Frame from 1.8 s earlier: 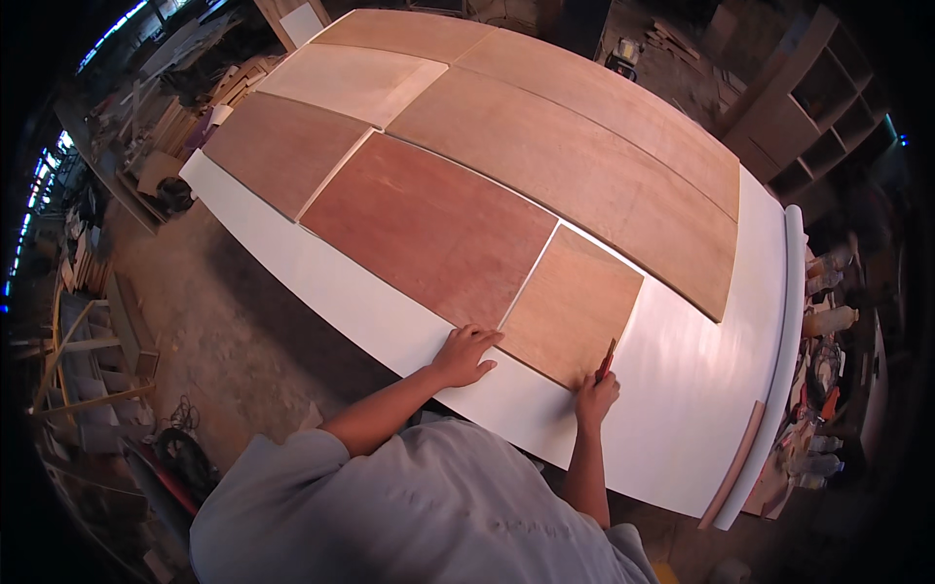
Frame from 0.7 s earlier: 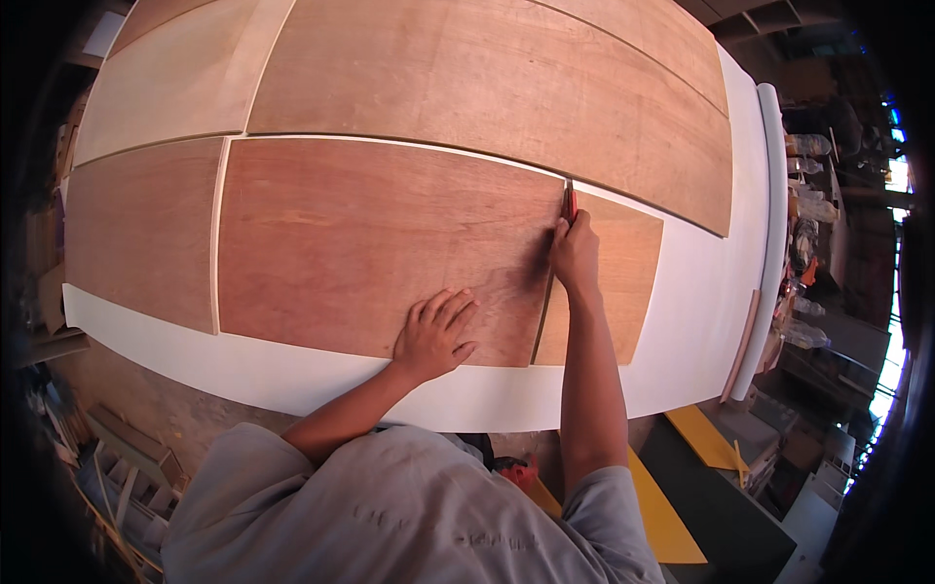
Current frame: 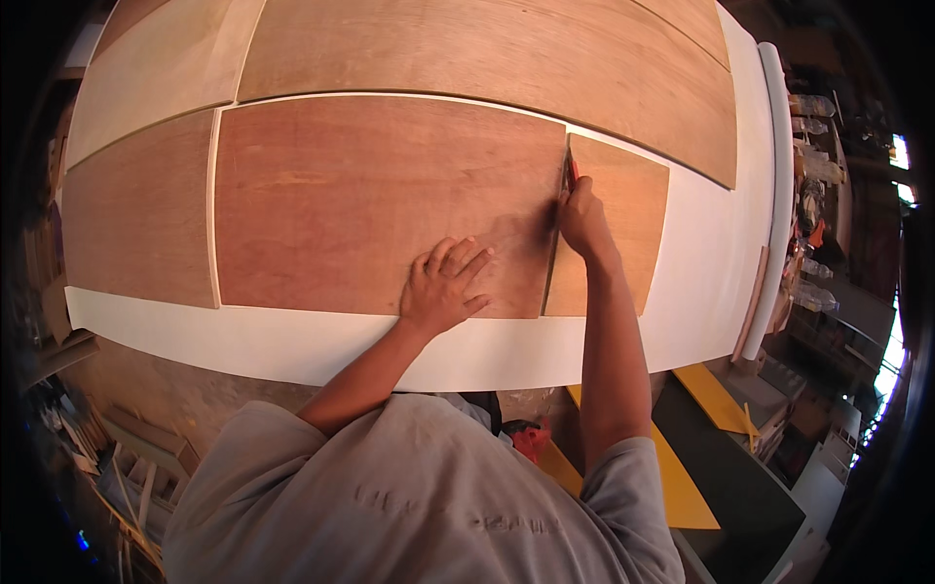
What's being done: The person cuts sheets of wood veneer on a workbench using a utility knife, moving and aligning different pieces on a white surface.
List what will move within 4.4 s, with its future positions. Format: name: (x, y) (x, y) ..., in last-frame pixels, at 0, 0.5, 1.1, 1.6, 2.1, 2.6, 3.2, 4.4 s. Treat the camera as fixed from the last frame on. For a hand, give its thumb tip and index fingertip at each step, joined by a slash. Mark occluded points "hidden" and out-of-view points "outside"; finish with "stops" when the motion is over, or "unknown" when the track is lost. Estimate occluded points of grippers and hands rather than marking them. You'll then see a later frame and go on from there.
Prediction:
red utility knife: (571, 174) (558, 266) (543, 331) (552, 327) (272, 182) (248, 128) (249, 123) (253, 313)
left hand: (488, 296)/(490, 252) (487, 294)/(489, 249) (486, 287)/(487, 242) (484, 289)/(480, 240) (203, 247)/(186, 221) (208, 259)/(199, 227) stops
right hand: (565, 191)/(579, 192) (551, 288)/(562, 287) (538, 349)/(547, 348) (549, 353)/(551, 327) (267, 200)/(282, 191) (240, 144)/(257, 141) (242, 142)/(260, 135) (247, 336)/(259, 335)

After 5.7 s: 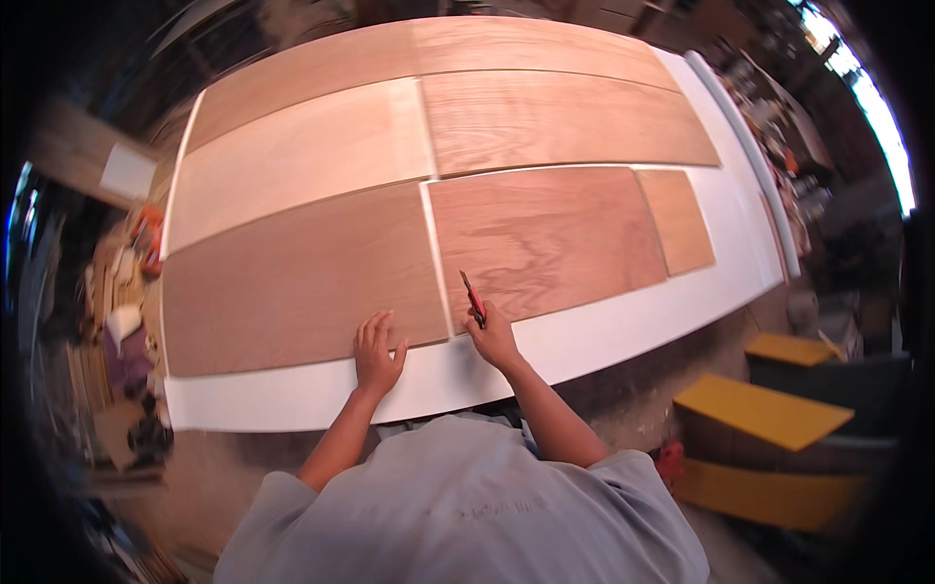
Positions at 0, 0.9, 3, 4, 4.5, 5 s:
red utility knife: (475, 301) (688, 246) (235, 299) (158, 236) (192, 143) (258, 56)
left hand: (406, 343)/(391, 314) (579, 332)/(570, 311) (210, 487)/(215, 488) (139, 335)/(144, 338) (151, 189)/(154, 193) (189, 129)/(186, 133)
right hand: (469, 316)/(477, 309) (679, 253)/(678, 252) (226, 307)/(230, 305) (153, 241)/(157, 244) (184, 148)/(192, 147) (250, 58)/(258, 60)

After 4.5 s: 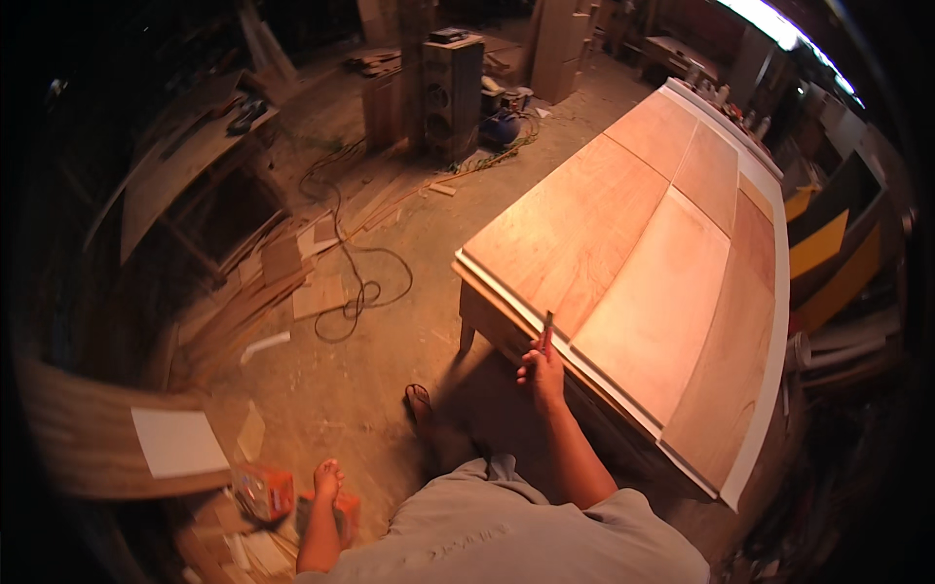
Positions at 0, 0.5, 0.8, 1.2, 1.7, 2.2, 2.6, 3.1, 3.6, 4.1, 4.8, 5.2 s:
red utility knife: (545, 337) (499, 197) (493, 196) (530, 176) (614, 147) (656, 180) (684, 211) (688, 190) (690, 140) (702, 130) stops
left hand: (333, 463)/(336, 465) (323, 351)/(322, 359) (323, 254)/(323, 258) (391, 136)/(390, 141) (471, 141)/(466, 145) (626, 110)/(632, 111) (659, 152)/(670, 157) (655, 163)/(671, 168) (675, 121)/(680, 118) stops
right hand: (531, 352)/(531, 345) (489, 201)/(493, 203) (482, 193)/(483, 197) (524, 171)/(523, 177) (608, 143)/(610, 150) (654, 175)/(653, 182) (682, 206)/(678, 211) (681, 184)/(679, 190) (688, 138)/(689, 142) (700, 129)/(703, 133) stops

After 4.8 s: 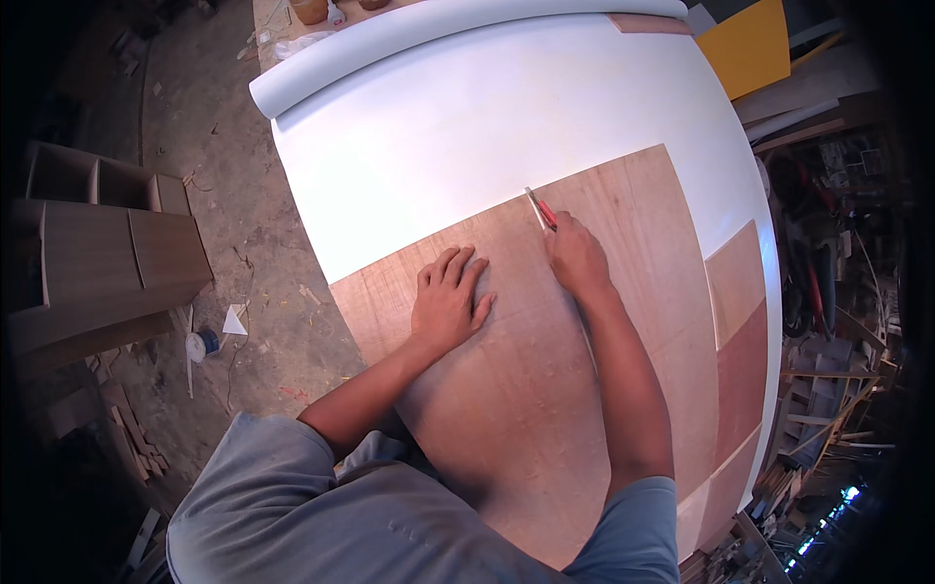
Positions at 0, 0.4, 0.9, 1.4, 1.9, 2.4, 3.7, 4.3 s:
red utility knife: (545, 212) (545, 211) (550, 223) (600, 359) (626, 459) (636, 508) (639, 548) (640, 574)
left hand: (489, 296)/(482, 260) (488, 296)/(482, 260) (486, 292)/(481, 258) (493, 344)/(489, 317) (406, 514)/(395, 504) (436, 524)/(425, 514) (483, 564)/(474, 558) outside
right hand: (551, 232)/(561, 228) (552, 230)/(562, 227) (560, 247)/(568, 243) (604, 381)/(613, 374) (626, 472)/(633, 464) (635, 518)/(640, 510) (644, 556)/(643, 549) (643, 579)/(643, 575)

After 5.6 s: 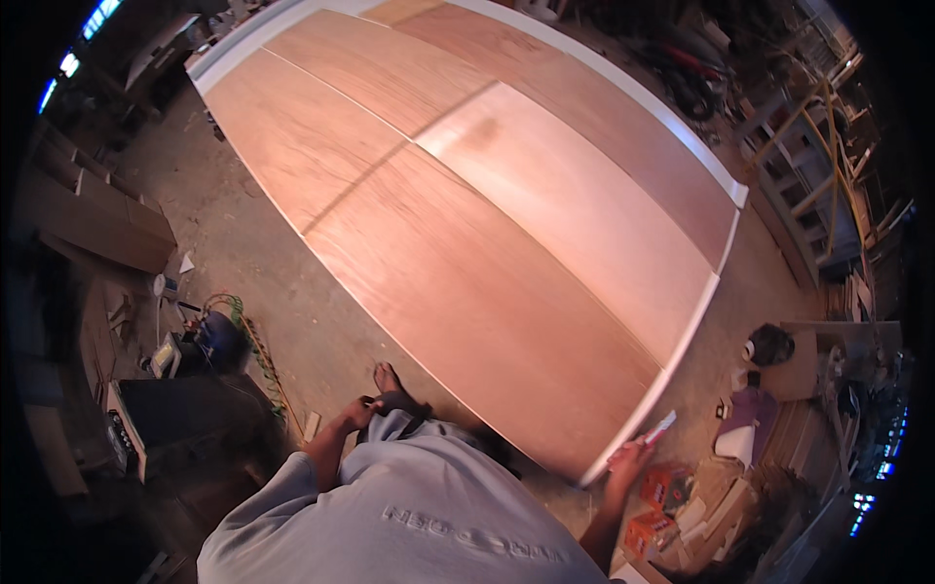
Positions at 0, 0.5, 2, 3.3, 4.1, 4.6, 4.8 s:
red utility knife: (652, 435) (444, 250) (495, 98) (446, 151) (387, 203) (313, 285) (256, 353)
left hand: (379, 402)/(369, 402) (260, 341)/(258, 344) (311, 142)/(342, 101) (314, 144)/(348, 102) (318, 144)/(351, 101) (323, 139)/(347, 95) (300, 136)/(314, 97)
right hand: (641, 436)/(643, 431) (432, 259)/(438, 257) (488, 101)/(497, 108) (434, 160)/(448, 166) (372, 209)/(387, 218) (290, 293)/(301, 303) (251, 352)/(266, 361)

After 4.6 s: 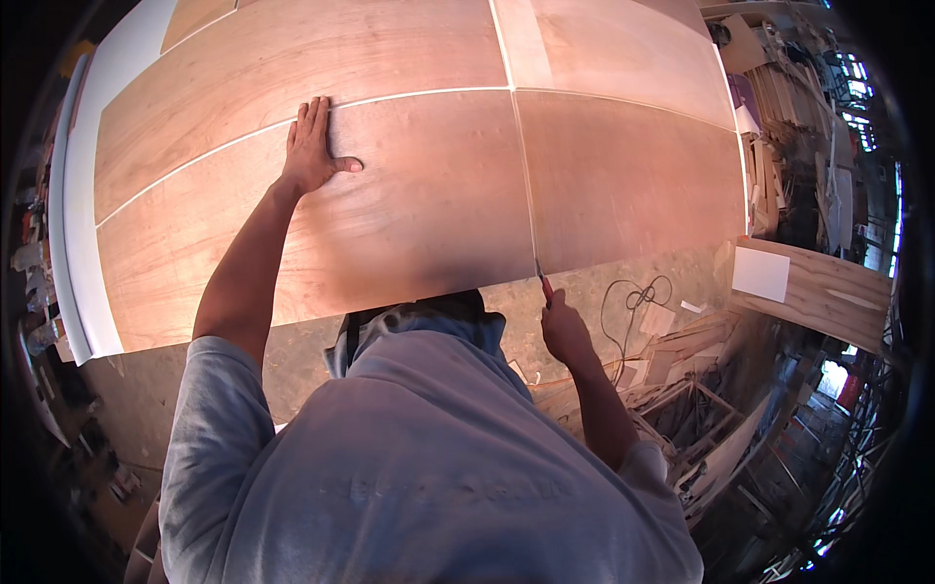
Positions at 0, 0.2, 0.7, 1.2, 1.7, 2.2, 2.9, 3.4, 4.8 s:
red utility knife: (546, 286) (544, 381) (292, 312) (135, 277) (117, 188) (124, 103) (124, 103) (134, 96) (131, 269)
left hand: (360, 168)/(324, 97) (347, 194)/(306, 138) unknown
right hand: (544, 315)/(554, 308) (547, 386)/(554, 375) (301, 332)/(302, 313) (138, 293)/(146, 287) (116, 196)/(124, 199) (122, 112)/(133, 105) (121, 112)/(131, 104) (131, 105)/(142, 96) (131, 282)/(138, 273)

